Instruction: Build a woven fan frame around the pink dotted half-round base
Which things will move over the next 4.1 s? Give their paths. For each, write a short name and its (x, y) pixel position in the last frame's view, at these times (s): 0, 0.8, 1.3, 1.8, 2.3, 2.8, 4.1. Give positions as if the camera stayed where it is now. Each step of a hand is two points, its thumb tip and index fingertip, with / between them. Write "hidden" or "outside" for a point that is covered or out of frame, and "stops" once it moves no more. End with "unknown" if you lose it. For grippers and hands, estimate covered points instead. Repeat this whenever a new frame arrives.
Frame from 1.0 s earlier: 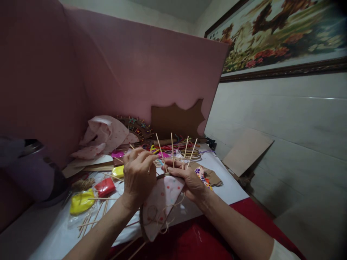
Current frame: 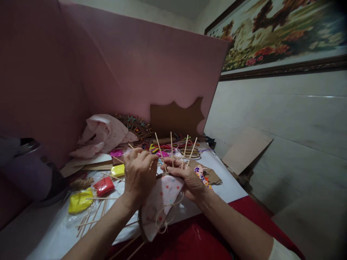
pink dotted half-round fan base with sticks: (160, 202) (161, 202) (170, 187) (171, 188) (170, 188) (184, 171) (152, 165)
twine: (163, 215) (164, 213) (172, 202) (172, 202) (172, 203) (187, 185) (159, 187)
left hand: (157, 159)/(158, 160) (152, 156)/(156, 149) (155, 156)/(152, 160) (154, 162)/(156, 161) (152, 161)/(155, 160) (180, 177)/(183, 167) (147, 166)/(143, 163)
right hand: (168, 168)/(165, 160) (168, 169)/(166, 160) (181, 162)/(181, 154) (182, 161)/(182, 154) (181, 162)/(181, 155) (190, 154)/(191, 145) (163, 181)/(166, 163)

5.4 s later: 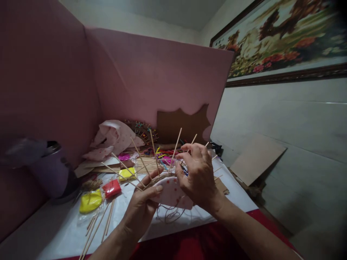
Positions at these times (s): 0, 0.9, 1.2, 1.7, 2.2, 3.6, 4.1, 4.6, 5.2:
pink dotted half-round fan base with sticks: (171, 192) (173, 193) (165, 181) (153, 173) (144, 166) (141, 177) (157, 191) (161, 195) (162, 197)
twine: (171, 214) (173, 215) (164, 205) (159, 196) (176, 184) (181, 165) (160, 167) (167, 167) (170, 167)
left hand: (163, 185)/(160, 169) (163, 185)/(161, 170) (151, 176)/(148, 162) (141, 170)/(137, 156) (131, 165)/(128, 154) (128, 168)/(128, 155) (147, 177)/(146, 163) (150, 176)/(152, 168) (150, 177)/(149, 167)
right hand: (177, 161)/(176, 158) (178, 162)/(175, 160) (190, 160)/(187, 155) (174, 171)/(168, 168) (191, 176)/(189, 178) (197, 155)/(201, 160) (165, 163)/(164, 163) (172, 160)/(172, 162) (174, 162)/(172, 162)

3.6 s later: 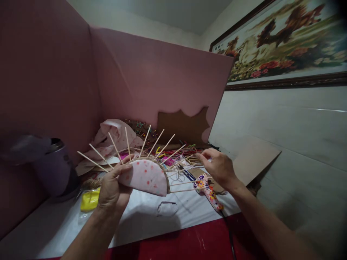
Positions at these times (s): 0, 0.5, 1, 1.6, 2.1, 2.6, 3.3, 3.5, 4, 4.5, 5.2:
pink dotted half-round fan base with sticks: (144, 176) (160, 189) (164, 193) (165, 195) (166, 196) (167, 197) (167, 199) (167, 198) (166, 196) (165, 196) (154, 183)
twine: (182, 165) (163, 166) (169, 166) (172, 167) (172, 167) (172, 166) (170, 166) (172, 163) (171, 164) (171, 160) (182, 180)
left hand: (131, 166)/(131, 154) (150, 176)/(148, 162) (154, 175)/(155, 167) (153, 176)/(152, 166) (154, 178)/(152, 167) (154, 178)/(151, 168) (154, 178)/(152, 168) (153, 178)/(150, 167) (152, 178)/(150, 167) (152, 177)/(149, 167) (140, 171)/(140, 158)
right hand: (198, 155)/(201, 161) (168, 163)/(167, 162) (174, 159)/(174, 162) (177, 162)/(175, 162) (177, 162)/(175, 162) (176, 161)/(174, 161) (175, 161)/(174, 163) (178, 159)/(176, 159) (175, 162)/(174, 161) (176, 156)/(176, 158) (204, 192)/(205, 183)

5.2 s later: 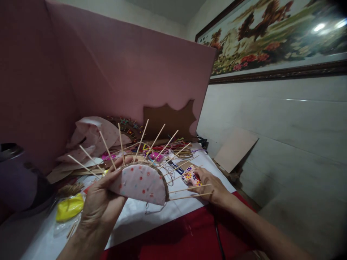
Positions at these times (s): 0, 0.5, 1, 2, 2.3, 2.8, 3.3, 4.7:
pink dotted half-round fan base with sticks: (139, 183) (138, 182) (148, 192) (151, 196) (151, 196) (150, 196) (151, 196) (135, 184)
floral hot glue gun: (191, 177) (217, 159) (202, 163) (178, 165) (178, 165) (177, 163) (178, 161) (190, 171)
twine: (168, 176) (168, 175) (172, 184) (173, 190) (174, 190) (173, 191) (174, 190) (165, 178)
left hand: (122, 172)/(122, 158) (121, 170)/(120, 158) (134, 176)/(132, 165) (139, 177)/(136, 168) (139, 178)/(137, 168) (138, 176)/(138, 168) (139, 177)/(138, 167) (119, 170)/(118, 159)
right hand: (191, 184)/(193, 175) (213, 165)/(215, 166) (198, 182)/(190, 177) (169, 175)/(169, 183) (167, 174)/(170, 182) (167, 172)/(176, 183) (169, 170)/(181, 184) (196, 170)/(196, 169)

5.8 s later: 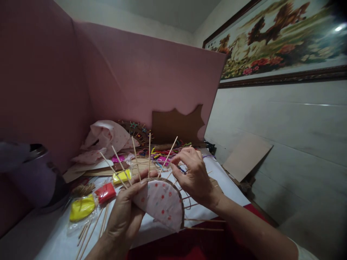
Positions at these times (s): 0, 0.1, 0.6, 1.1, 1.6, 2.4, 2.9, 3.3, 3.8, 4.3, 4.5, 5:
twine: (187, 199) (186, 200) (187, 200) (187, 201) (187, 201) (189, 202) (190, 203) (190, 204) (189, 204) (189, 203) (188, 200) (185, 192)
right hand: (173, 164)/(172, 166) (174, 164)/(173, 167) (174, 165)/(173, 167) (173, 164)/(173, 167) (173, 163)/(173, 166) (172, 163)/(172, 164) (172, 163)/(170, 165) (171, 163)/(170, 164) (172, 162)/(170, 165) (171, 162)/(170, 165) (174, 159)/(171, 161) (190, 168)/(187, 170)

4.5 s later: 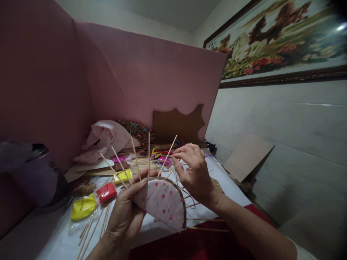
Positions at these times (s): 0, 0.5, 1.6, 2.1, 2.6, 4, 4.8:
pink dotted half-round fan base with sticks: (162, 202) (158, 197) (136, 200) (118, 216) (141, 182) (164, 170) (163, 172)
twine: (189, 200) (186, 191) (160, 210) (164, 214) (164, 214) (156, 209) (159, 208)
left hand: (148, 181)/(146, 171) (143, 178)/(141, 168) (143, 180)/(140, 177) unknown
right hand: (175, 159)/(172, 161) (191, 168)/(188, 170) (155, 180)/(151, 179) (151, 187)/(150, 186) (168, 169)/(168, 173) (176, 168)/(176, 166) (174, 169)/(173, 164)

